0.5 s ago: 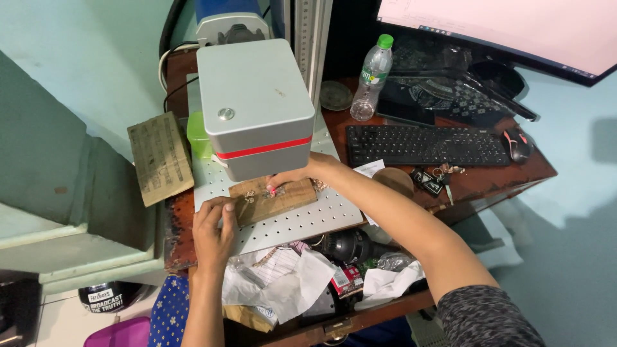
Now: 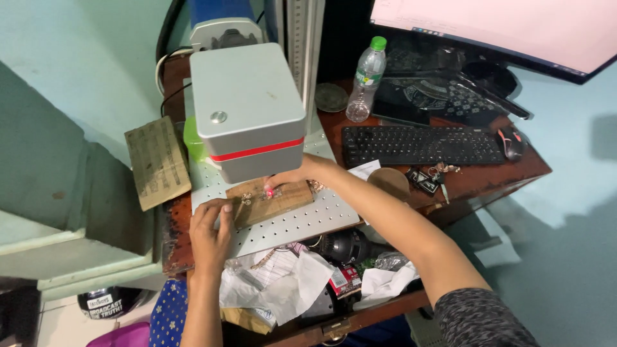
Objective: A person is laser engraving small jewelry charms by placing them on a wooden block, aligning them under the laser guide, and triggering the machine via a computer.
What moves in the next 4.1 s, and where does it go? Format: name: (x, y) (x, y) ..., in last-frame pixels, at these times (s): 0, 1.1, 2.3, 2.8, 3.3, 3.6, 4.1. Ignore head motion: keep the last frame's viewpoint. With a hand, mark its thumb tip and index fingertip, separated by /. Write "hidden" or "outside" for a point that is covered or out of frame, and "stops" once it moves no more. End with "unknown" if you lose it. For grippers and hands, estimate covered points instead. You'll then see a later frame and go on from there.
left hand: (228, 203)/(231, 211) (261, 233)/(223, 193) stops
right hand: (265, 189)/(263, 183) (301, 215)/(302, 173) stops

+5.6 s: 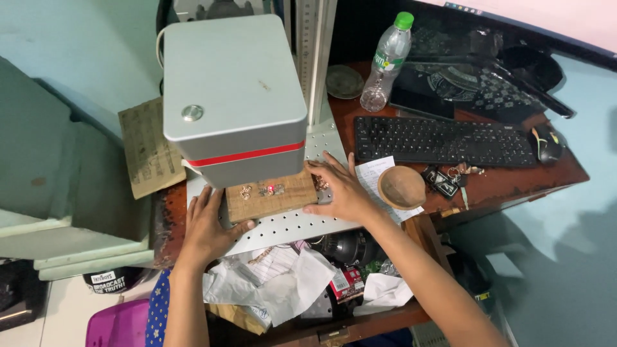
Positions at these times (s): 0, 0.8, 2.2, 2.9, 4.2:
small metal charm: (271, 189) (271, 189) (271, 189) (271, 189) (304, 257)
left hand: (260, 227)/(224, 185) (255, 225)/(219, 181) (257, 226)/(222, 178) (259, 230)/(219, 180) (302, 264)/(304, 255)
right hand: (304, 214)/(307, 170) (306, 214)/(308, 166) (360, 136)/(361, 122) (365, 127)/(372, 112) (309, 264)/(305, 250)

